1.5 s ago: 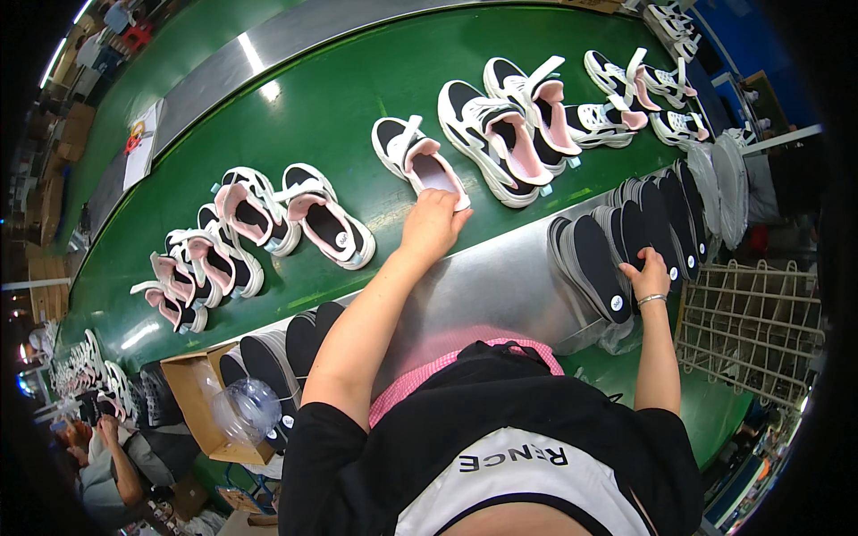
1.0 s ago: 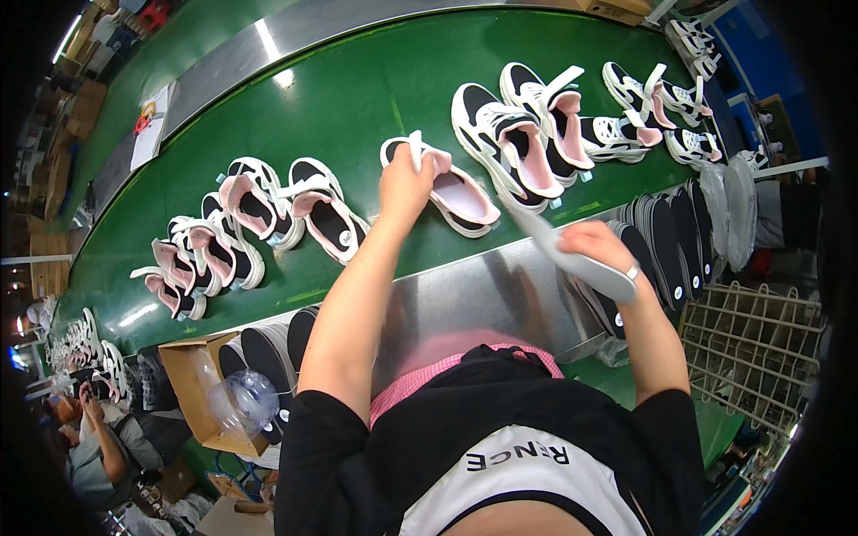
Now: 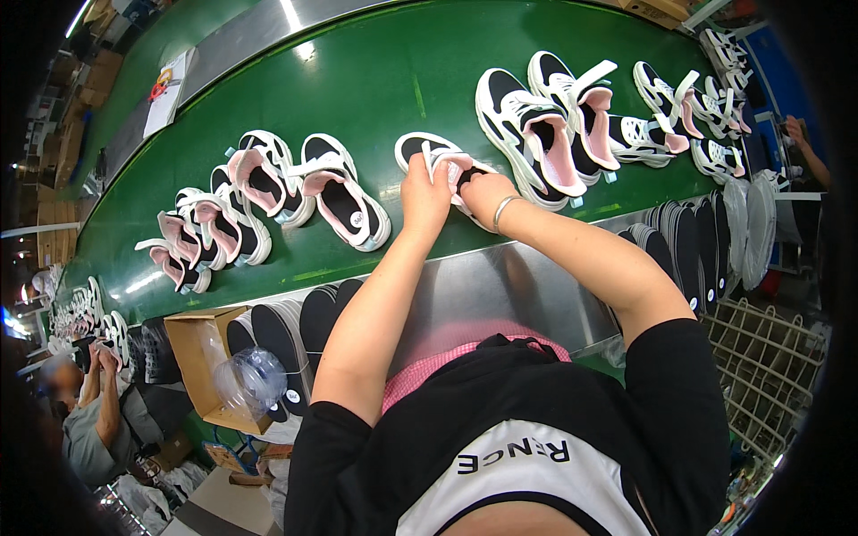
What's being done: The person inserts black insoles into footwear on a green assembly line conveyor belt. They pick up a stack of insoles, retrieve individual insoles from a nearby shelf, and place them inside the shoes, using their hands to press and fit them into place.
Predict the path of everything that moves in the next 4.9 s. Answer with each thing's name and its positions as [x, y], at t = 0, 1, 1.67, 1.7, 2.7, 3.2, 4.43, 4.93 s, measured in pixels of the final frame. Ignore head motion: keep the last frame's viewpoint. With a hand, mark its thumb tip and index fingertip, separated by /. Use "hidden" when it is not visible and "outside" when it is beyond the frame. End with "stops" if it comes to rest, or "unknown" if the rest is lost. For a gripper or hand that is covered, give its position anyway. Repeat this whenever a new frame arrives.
black and white sneaker with pink lining: [445, 174] [455, 178] [464, 184] [464, 184] [421, 166] [421, 166] [421, 166] hidden
black insole: [468, 180] [473, 187] [479, 205] [478, 206] [428, 173] [428, 173] [428, 173] hidden
left hand: [445, 162]/[433, 163] [443, 156]/[431, 161] [421, 139]/[432, 153] [420, 135]/[430, 150] [289, 307]/[276, 282] [243, 391]/[230, 384] unknown
right hand: [473, 206]/[473, 201] [506, 229]/[498, 220] [452, 172]/[451, 167] [452, 173]/[452, 169] [581, 269]/[578, 262] [548, 304]/[549, 304] [709, 490]/[730, 479] unknown

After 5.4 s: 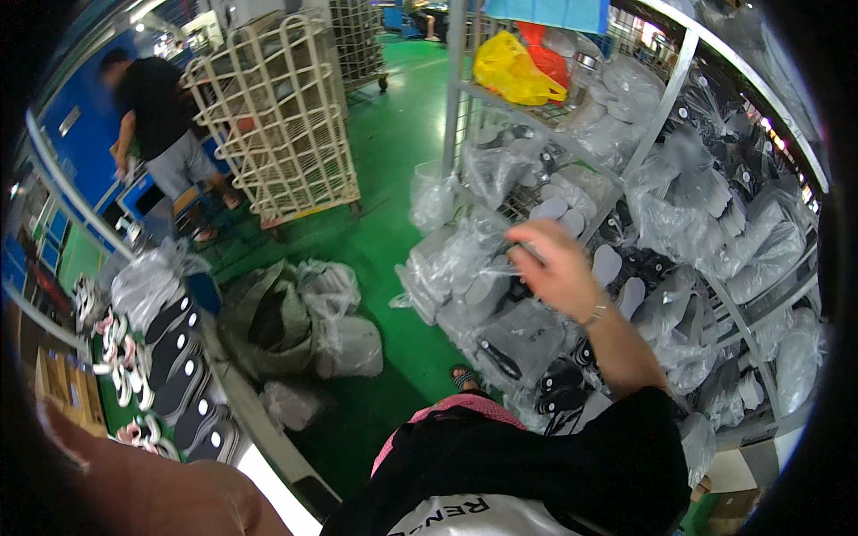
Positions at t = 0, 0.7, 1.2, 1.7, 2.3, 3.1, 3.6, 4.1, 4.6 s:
black insole: hidden hidden hidden hidden hidden [693, 184] [736, 179] [693, 157] [693, 157]
tied bundle of insoles: hidden hidden hidden [659, 202] [664, 189] [663, 183] [657, 183] [661, 191] [663, 192]
right hand: [525, 263]/[521, 247] [501, 183]/[499, 180] [559, 260]/[556, 257] [669, 194]/[669, 196] [661, 193]/[655, 201] [721, 167]/[716, 168] [708, 184]/[710, 183] [661, 193]/[677, 187] [662, 196]/[677, 185]

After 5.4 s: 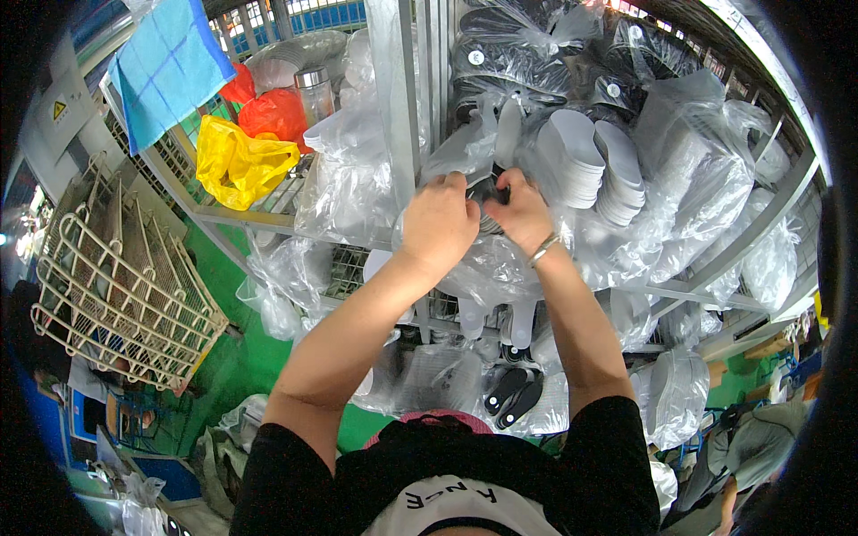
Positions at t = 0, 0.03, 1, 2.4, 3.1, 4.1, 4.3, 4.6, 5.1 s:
black insole: [488, 193] [484, 193] [216, 372] hidden hidden hidden hidden hidden hidden
left hand: [459, 199]/[456, 189] [456, 200]/[454, 188] [251, 371]/[245, 359] outside unknown
right hand: [489, 204]/[502, 185] [485, 205]/[499, 184] [525, 279]/[555, 262] unknown

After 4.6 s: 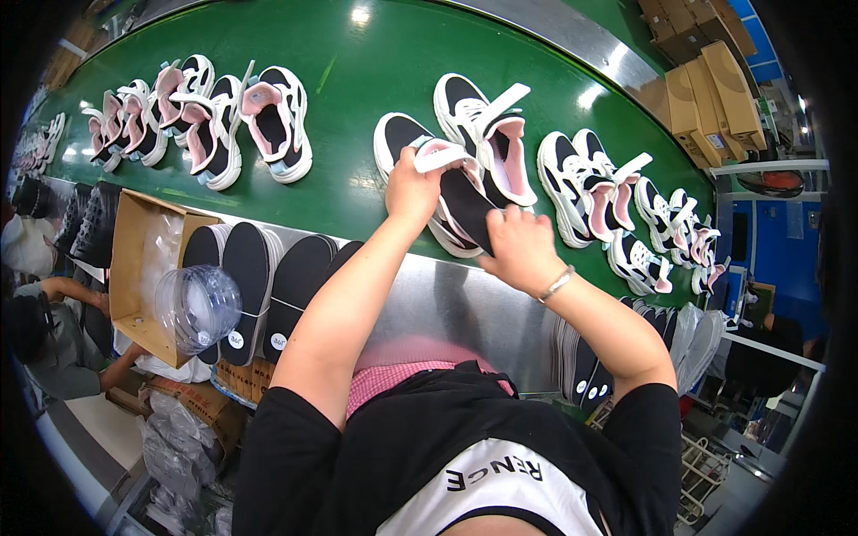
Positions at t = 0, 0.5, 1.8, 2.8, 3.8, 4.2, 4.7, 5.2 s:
black and white sneaker with pink lining: [432, 182] [434, 180] [456, 174] [418, 158] stops
black and white sneaker with pink lining: [485, 139] [485, 139] [485, 139] [492, 152] [488, 187] [483, 189] [488, 191] [477, 187]
black insole: [472, 212] [453, 188] [446, 189] [425, 171] stops
black insole: hidden hidden hidden [641, 319] [508, 197] [499, 200] [508, 204] [487, 195]
left hand: [442, 167]/[422, 160] [432, 197]/[420, 173] [396, 158]/[407, 143] [504, 132]/[488, 115] [495, 168]/[479, 157] [497, 168]/[479, 163] [496, 166]/[474, 160] [479, 146]/[476, 133]
right hand: [483, 251]/[499, 225] [439, 213]/[452, 217] [451, 262]/[441, 230] [635, 319]/[627, 322] [512, 225]/[513, 225] [503, 225]/[503, 224] [526, 247]/[522, 245] [546, 232]/[544, 218]

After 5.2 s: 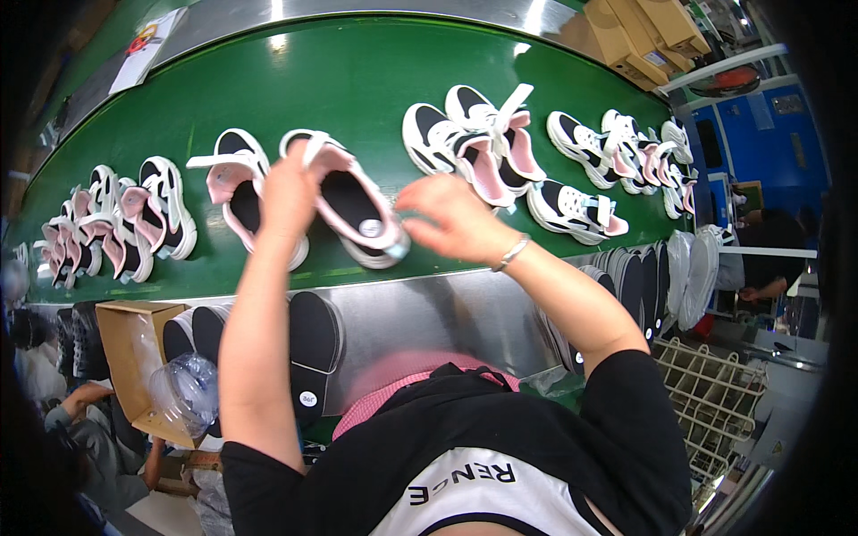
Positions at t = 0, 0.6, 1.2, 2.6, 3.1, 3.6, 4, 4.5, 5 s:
black and white sneaker with pink lining: [345, 198] [296, 151] [286, 161] stops
black and white sneaker with pink lining: [456, 157] [456, 157] [422, 205] [408, 203] [410, 206] [411, 203] [411, 203] [399, 205] [396, 208]
black and white sneaker with pink lining: [495, 134] [489, 169] [482, 174] stops
black insole: [353, 204] [281, 166] stops
black insole: hidden [586, 307] [582, 309] [432, 210] [430, 211] [430, 215] [432, 218] [419, 210] [413, 213]
left hand: [319, 161]/[315, 148] [329, 211]/[324, 196] [426, 167]/[417, 166] [413, 217]/[409, 197] [411, 217]/[407, 200] [410, 217]/[410, 197] [413, 215]/[412, 194] [410, 217]/[403, 200] [397, 217]/[392, 200]
right hand: [419, 224]/[416, 208] [466, 230]/[469, 224] [568, 333]/[586, 319] [436, 236]/[436, 232] [414, 239]/[421, 240] [449, 261]/[447, 254] [448, 261]/[445, 253] [419, 234]/[425, 235] [421, 237]/[424, 238]

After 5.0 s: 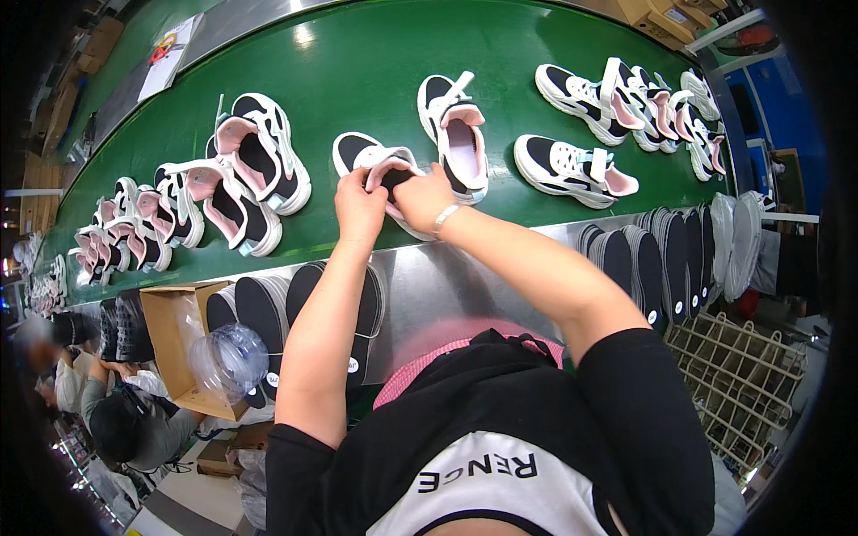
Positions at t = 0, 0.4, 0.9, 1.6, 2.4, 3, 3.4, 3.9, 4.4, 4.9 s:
black and white sneaker with pink lining: [385, 181] [359, 155] stops
black and white sneaker with pink lining: [453, 138] [453, 138] [460, 157] [456, 170] [456, 171] [456, 171] [462, 170] [463, 169] [410, 128] [409, 135]
black and white sneaker with pink lining: [574, 172] [574, 172] [574, 172] [574, 172] [574, 172] [574, 172] [574, 172] [574, 172] [559, 176] [553, 137]
black insole: [398, 184] [361, 169] stops
black insole: hidden [657, 273] [656, 272] [481, 172] [476, 173] [480, 177] [484, 178] [486, 178] [412, 137] [403, 143]
left hand: [376, 189]/[372, 173] [344, 139]/[325, 122] [499, 196]/[493, 170] [461, 146]/[447, 139] [457, 150]/[443, 146] [455, 148]/[442, 146] [451, 149]/[442, 146] [457, 149]/[453, 138] [463, 179]/[459, 155] [506, 183]/[497, 168]
right hand: [401, 205]/[406, 207] [609, 259]/[611, 251] [651, 297]/[668, 285] [493, 195]/[492, 184] [485, 191]/[484, 189] [505, 206]/[503, 205] [512, 210]/[505, 208] [505, 217]/[502, 216] [611, 182]/[610, 167] [593, 131]/[597, 136]

